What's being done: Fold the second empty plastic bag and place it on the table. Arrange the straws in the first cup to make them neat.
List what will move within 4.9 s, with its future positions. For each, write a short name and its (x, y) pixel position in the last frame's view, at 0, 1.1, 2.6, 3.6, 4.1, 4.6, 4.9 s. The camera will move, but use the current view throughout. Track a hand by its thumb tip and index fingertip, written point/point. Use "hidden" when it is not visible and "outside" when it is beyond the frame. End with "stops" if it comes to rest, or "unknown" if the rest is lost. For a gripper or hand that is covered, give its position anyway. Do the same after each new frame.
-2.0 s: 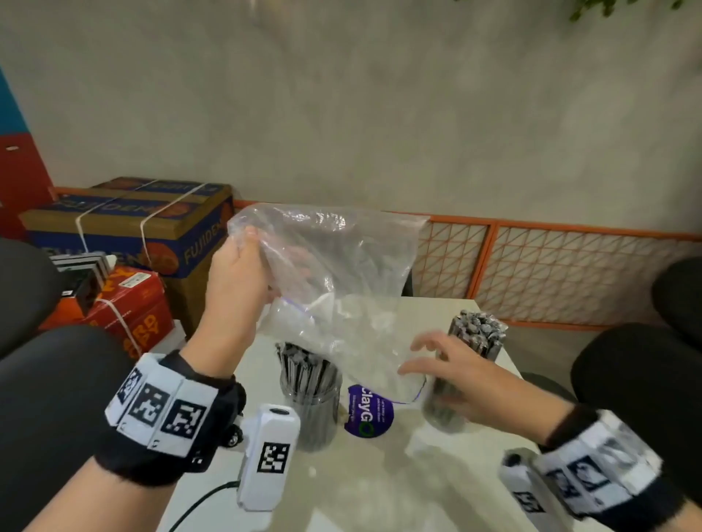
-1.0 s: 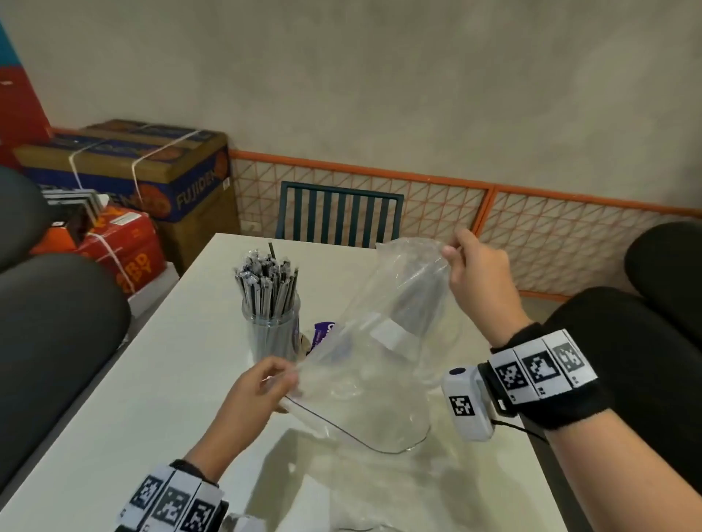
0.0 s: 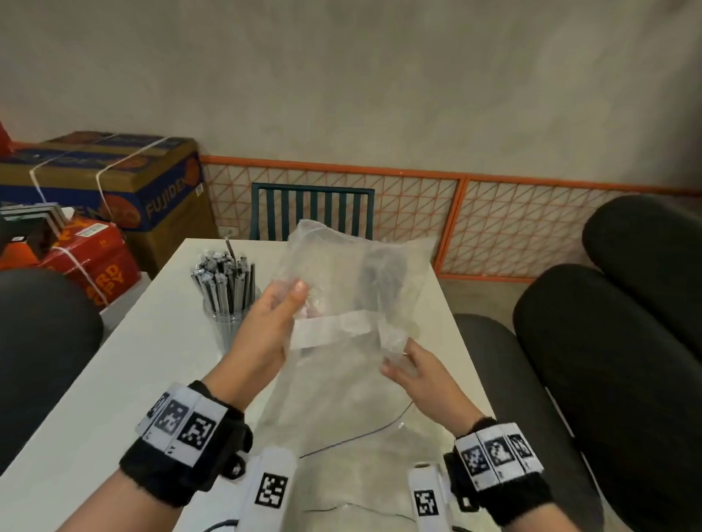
clear plastic zip bag: (346, 335) (328, 379) (220, 491) (350, 436) (351, 444) hidden hidden
bunch of wrapped black straws: (224, 285) (224, 285) (224, 285) (224, 285) (224, 285) (221, 274) (227, 261)
left hand: (305, 282)/(311, 277) (346, 296)/(329, 271) (170, 454)/(140, 404) (324, 427)/(317, 369) (339, 413)/(341, 389) (238, 285)/(204, 249) (244, 271)/(228, 237)
right hand: (379, 365)/(380, 342) (383, 328)/(384, 345) (270, 440)/(280, 403) (374, 409)/(398, 367) (365, 421)/(382, 393) (206, 316)/(248, 255) (221, 289)/(240, 253)

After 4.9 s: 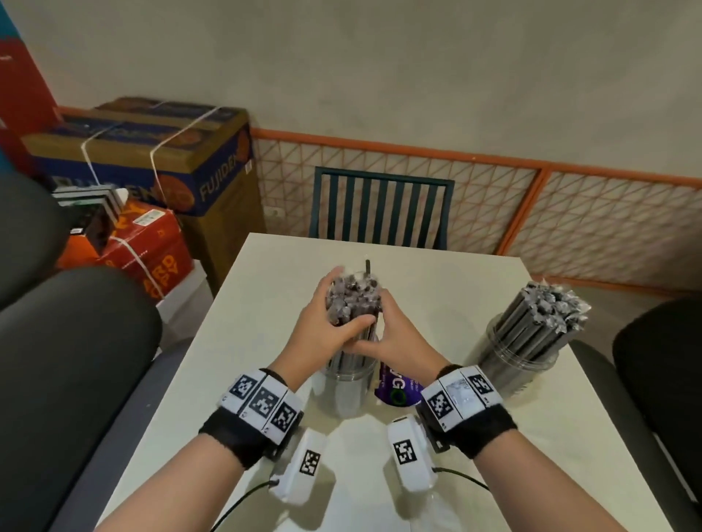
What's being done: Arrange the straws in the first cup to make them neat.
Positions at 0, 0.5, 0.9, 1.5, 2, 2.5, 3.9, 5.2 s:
bunch of wrapped black straws: (353, 307) (350, 325) (353, 323) (346, 323) (353, 318) (346, 331) (353, 340) (353, 336)
left hand: (372, 320)/(346, 269) (377, 354)/(339, 285) (366, 331)/(357, 294) (359, 325)/(328, 276) (361, 311)/(359, 281) (369, 353)/(352, 293) (361, 363)/(364, 315) (357, 372)/(352, 304)
right hand: (340, 341)/(356, 288) (354, 351)/(356, 296) (352, 356)/(358, 296) (342, 355)/(349, 304) (353, 332)/(355, 289) (332, 368)/(349, 306) (345, 373)/(356, 300) (352, 374)/(365, 303)

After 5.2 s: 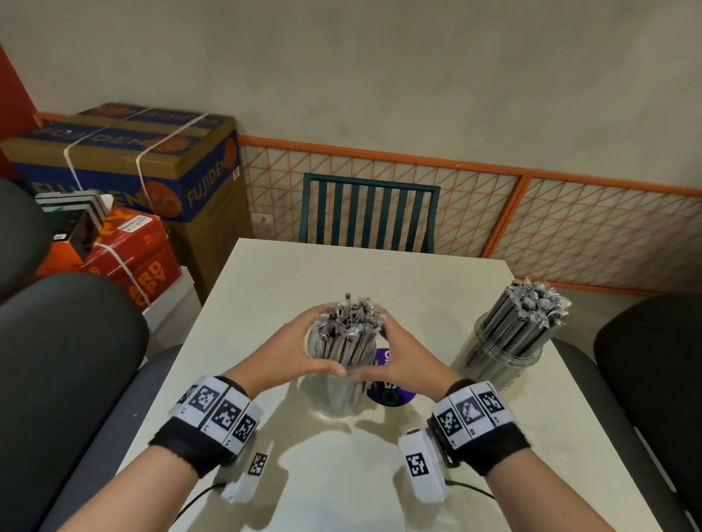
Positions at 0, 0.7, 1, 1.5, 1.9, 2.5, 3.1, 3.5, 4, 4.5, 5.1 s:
left hand: (351, 369)/(345, 304) (347, 336)/(345, 306) (367, 368)/(355, 312) (353, 359)/(339, 291) (361, 329)/(350, 305) (342, 345)/(296, 299) (351, 347)/(343, 298) (355, 341)/(346, 305) (349, 329)/(347, 296) (367, 354)/(349, 299) (366, 363)/(341, 299)
right hand: (346, 372)/(358, 302) (344, 352)/(357, 305) (341, 362)/(358, 311) (346, 368)/(365, 297) (341, 337)/(350, 302) (344, 363)/(346, 315) (349, 367)/(341, 305) (342, 356)/(346, 304) (350, 337)/(354, 299) (344, 361)/(351, 306) (344, 371)/(361, 305)

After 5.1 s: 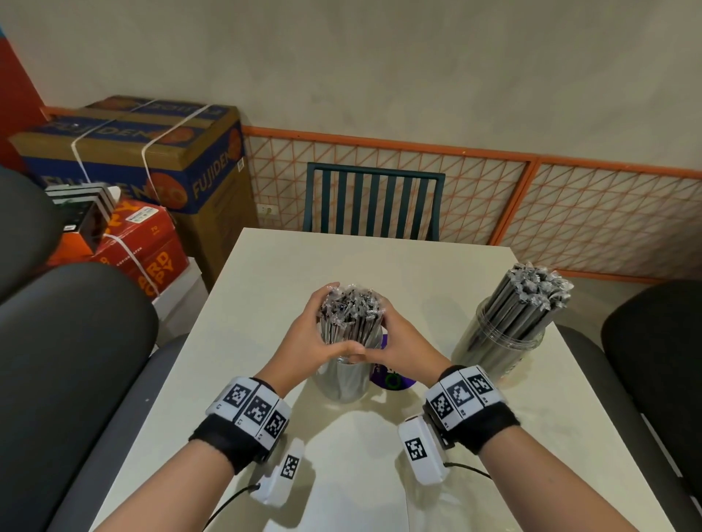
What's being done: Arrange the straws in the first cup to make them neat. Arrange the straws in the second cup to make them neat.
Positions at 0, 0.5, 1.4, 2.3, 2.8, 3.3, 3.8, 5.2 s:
bunch of wrapped black straws: (528, 301) (528, 301) (544, 301) (538, 293) (530, 299) stops
left hand: (366, 346)/(342, 283) (355, 349)/(326, 284) (581, 323)/(501, 261) (556, 306)/(520, 269) (528, 327)/(490, 269) (534, 338)/(504, 275) (537, 321)/(493, 266) (547, 319)/(510, 272)
right hand: (345, 354)/(362, 290) (356, 359)/(372, 292) (527, 331)/(561, 284) (528, 313)/(547, 269) (523, 341)/(530, 276) (528, 349)/(527, 279) (528, 341)/(524, 277) (528, 329)/(518, 287)

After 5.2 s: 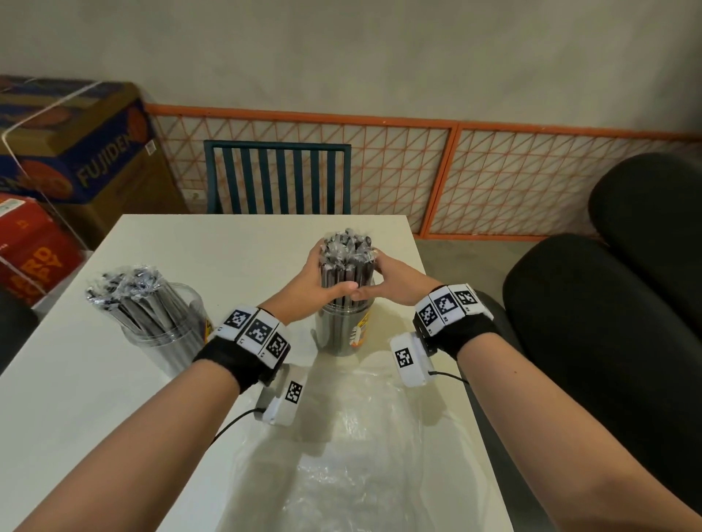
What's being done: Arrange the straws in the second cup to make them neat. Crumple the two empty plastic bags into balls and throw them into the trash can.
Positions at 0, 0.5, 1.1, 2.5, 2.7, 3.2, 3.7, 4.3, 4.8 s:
clear plastic zip bag: (351, 450) (351, 450) (329, 467) (352, 435) (360, 424) (341, 362) (379, 367) (370, 396) (314, 407)
clear plastic zip bag: hidden hidden (331, 484) (349, 458) (359, 445) (342, 382) (382, 387) (369, 422) (302, 432)
left hand: (355, 283)/(332, 239) (328, 295)/(292, 265) (262, 445)/(227, 444) (294, 430)/(292, 407) (311, 424)/(294, 399) (361, 387)/(331, 364) (368, 407)/(362, 412) (372, 397)/(389, 410) (286, 395)/(288, 377)
right hand: (349, 294)/(352, 253) (371, 305)/(394, 263) (384, 444)/(422, 441) (401, 404)/(394, 407) (417, 424)/(416, 382) (360, 431)/(337, 376) (394, 392)/(399, 366) (409, 382)/(355, 373) (286, 407)/(277, 394)

